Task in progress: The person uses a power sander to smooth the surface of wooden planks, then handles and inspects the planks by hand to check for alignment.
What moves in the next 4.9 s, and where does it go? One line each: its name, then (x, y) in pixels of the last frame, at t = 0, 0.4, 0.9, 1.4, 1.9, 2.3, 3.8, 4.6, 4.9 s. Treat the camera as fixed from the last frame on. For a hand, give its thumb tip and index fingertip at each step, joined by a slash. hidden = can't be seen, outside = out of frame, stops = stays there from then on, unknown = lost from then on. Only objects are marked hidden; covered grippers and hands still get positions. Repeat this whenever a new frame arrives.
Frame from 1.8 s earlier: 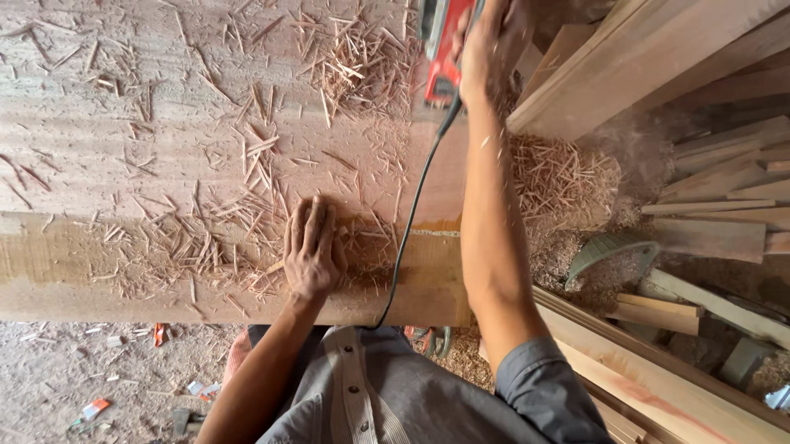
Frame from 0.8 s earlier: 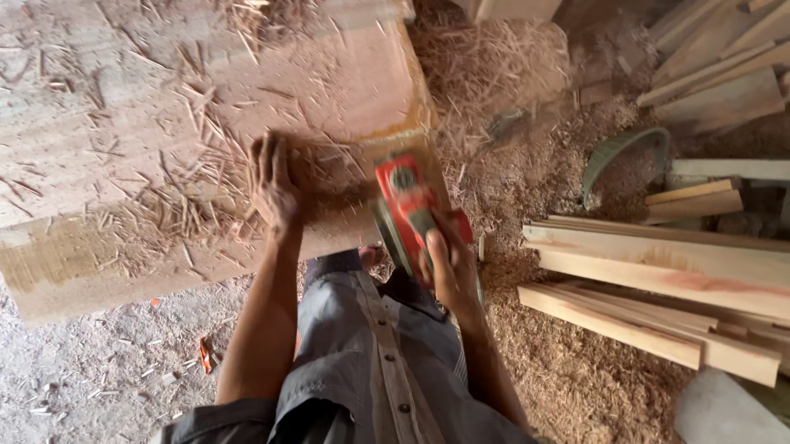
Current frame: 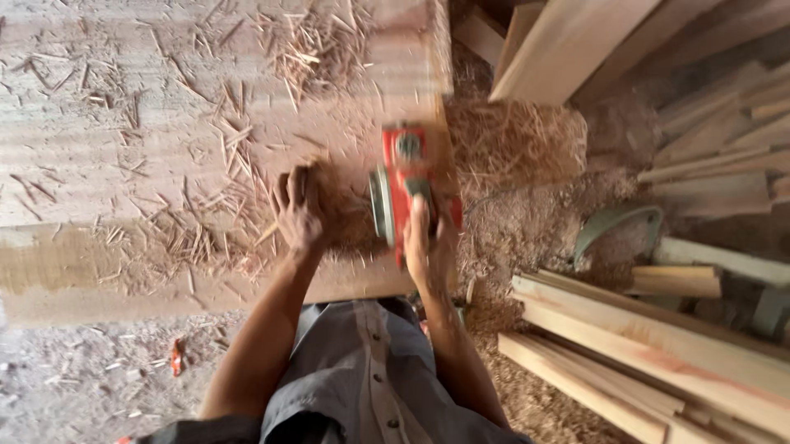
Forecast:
red electric hand planer: (411, 187) (416, 29) (420, 149) (457, 340) (450, 146) (458, 45) (467, 109) (461, 51) (460, 56)
left hand: (323, 189)/(313, 166) (331, 186)/(326, 166) (327, 188)/(325, 176) (318, 191)/(316, 178) (323, 195)/(320, 179) (333, 192)/(327, 175) (331, 209)/(325, 190) (335, 208)/(328, 186) (335, 211)/(329, 193)
right hand: (419, 204)/(423, 192) outside (434, 162)/(415, 174) (482, 382)/(477, 353) (481, 135)/(461, 155) outside/(486, 21) (507, 89)/(502, 70) outside/(488, 17) outside/(484, 27)

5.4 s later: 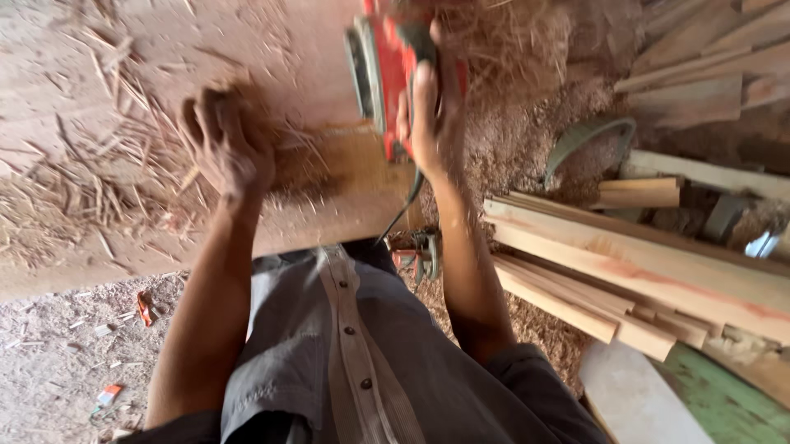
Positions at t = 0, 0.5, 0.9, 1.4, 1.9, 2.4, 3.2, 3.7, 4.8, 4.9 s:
red electric hand planer: (404, 68) (426, 269) (400, 143) outside outside outside (426, 231) (394, 140) outside outside
left hand: (241, 110)/(235, 96) (234, 103)/(224, 81) (235, 102)/(228, 88) (245, 105)/(236, 84) (247, 98)/(236, 73) (251, 101)/(239, 80) (236, 105)/(224, 84) (234, 102)/(223, 81) (249, 95)/(241, 76) (246, 97)/(239, 78)
right hand: (428, 74)/(432, 24) (453, 310)/(454, 274) (426, 166)/(429, 131) outside outside outside (453, 278)/(449, 234) (414, 161)/(422, 125) outside outside

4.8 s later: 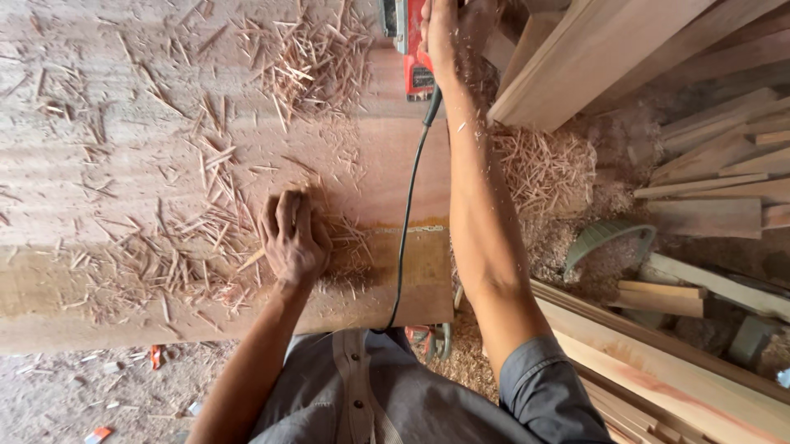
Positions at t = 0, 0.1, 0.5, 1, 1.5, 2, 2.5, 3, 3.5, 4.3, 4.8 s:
red electric hand planer: (416, 37) (416, 39) (423, 151) (443, 318) (422, 167) (418, 15) (404, 147) (448, 335) (459, 334) (527, 324) (545, 287)
wooden pencil: (252, 259) (252, 259) (252, 259) (252, 259) (252, 259) (252, 259) (252, 259) (234, 290) (214, 324) (141, 311) (216, 313)
left hand: (312, 208)/(306, 190) (309, 209)/(304, 192) (302, 215)/(296, 201) (292, 208)/(286, 193) (292, 218)/(283, 197) (295, 210)/(286, 184) (289, 210)/(281, 189) (285, 252)/(276, 231) (176, 377)/(178, 360) (145, 355)/(137, 338) (222, 353)/(213, 339)
right hand: outside/(438, 6) outside/(433, 6) (443, 170)/(428, 152) (467, 375)/(475, 344) (443, 187)/(443, 164) outside (419, 167)/(426, 120) (479, 385)/(469, 382) (481, 385)/(476, 391) (603, 418)/(571, 397) (612, 336)/(589, 335)

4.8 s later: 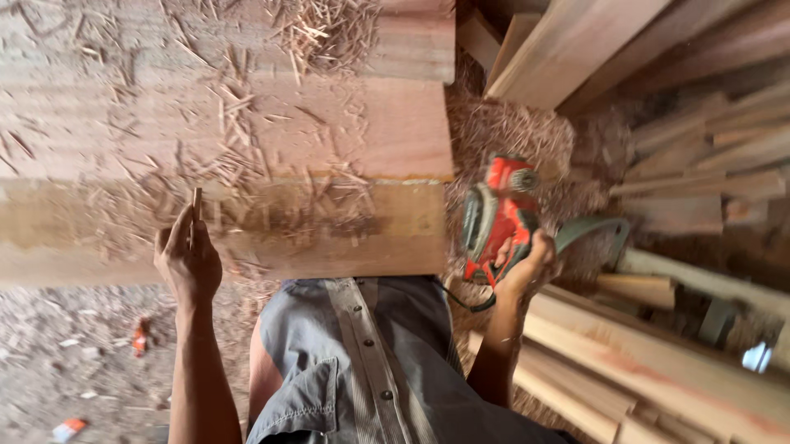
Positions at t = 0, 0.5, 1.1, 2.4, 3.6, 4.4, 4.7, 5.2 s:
red electric hand planer: (500, 222) (506, 133) (479, 80) (484, 10) stops
glued three-plank wooden panel: (204, 111) (204, 111) (204, 111) (204, 111) (204, 111) (208, 67) (225, 91) (207, 81)
wooden pencil: (196, 210) (328, 264) (357, 229) hidden hidden hidden hidden (465, 127)
left hand: (199, 221)/(192, 207) (334, 285)/(328, 275) (373, 269)/(365, 252) (78, 239)/(79, 231) outside outside/(14, 198) outside/(1, 203) outside
right hand: (543, 232)/(526, 237) (527, 123)/(528, 137) (501, 64)/(498, 72) (172, 163)/(178, 165) (256, 17)/(269, 26) outside/(58, 4) (94, 154)/(116, 159) (440, 127)/(443, 136)

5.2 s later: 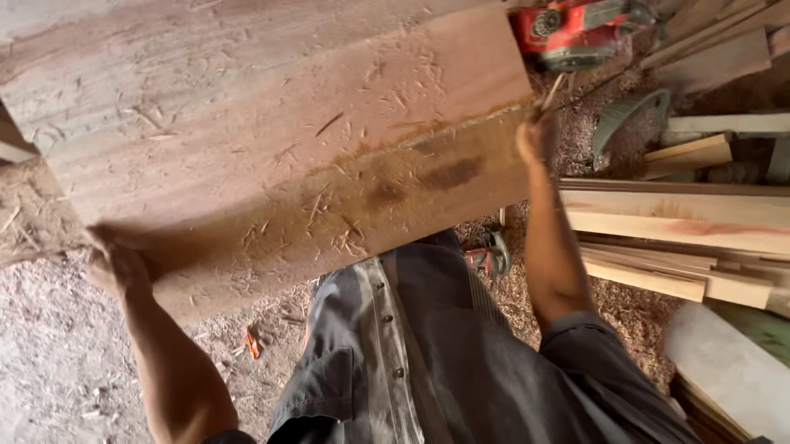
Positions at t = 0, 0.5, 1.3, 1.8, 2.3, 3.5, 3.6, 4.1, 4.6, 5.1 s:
glued three-plank wooden panel: (284, 130) (280, 169) (287, 161) (315, 183) (329, 142) (250, 112) (258, 110) (302, 94) (271, 141) (216, 141)
wooden pencil: (554, 91) (530, 106) (524, 98) (623, 92) (747, 1) outside outside outside outside (528, 73)
left hand: (81, 229)/(116, 255) (115, 294)/(146, 319) (106, 297)/(141, 328) (91, 327)/(118, 351) (36, 323)/(80, 331) outside outside (74, 94)/(92, 132) (82, 237)/(124, 264) (121, 299)/(150, 320)
right hand: (535, 101)/(535, 108) (523, 110)/(513, 126) (525, 114)/(519, 132) (592, 135)/(580, 122) (651, 70)/(660, 5) outside outside outside outside (520, 78)/(530, 104)

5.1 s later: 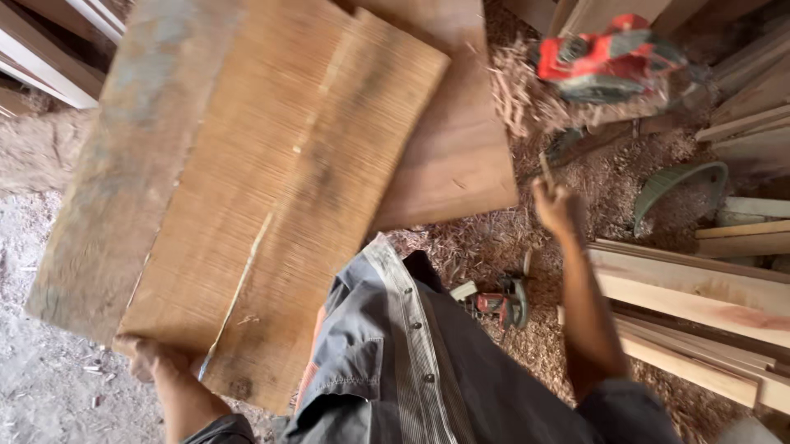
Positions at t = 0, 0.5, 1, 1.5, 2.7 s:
glued three-plank wooden panel: (235, 191) (227, 163) (290, 156) (304, 120) (261, 140)
wooden pencil: (547, 173) (490, 150) (486, 163) (482, 176) (457, 148)
left hand: (118, 326)/(142, 346) (203, 325)/(221, 332) (370, 281)/(378, 285) (393, 220)/(396, 222) (245, 256)/(270, 265)
right hand: (537, 178)/(544, 201) (484, 160)/(479, 170) (486, 162)/(480, 169) (464, 184)/(461, 189) (448, 163)/(450, 161)

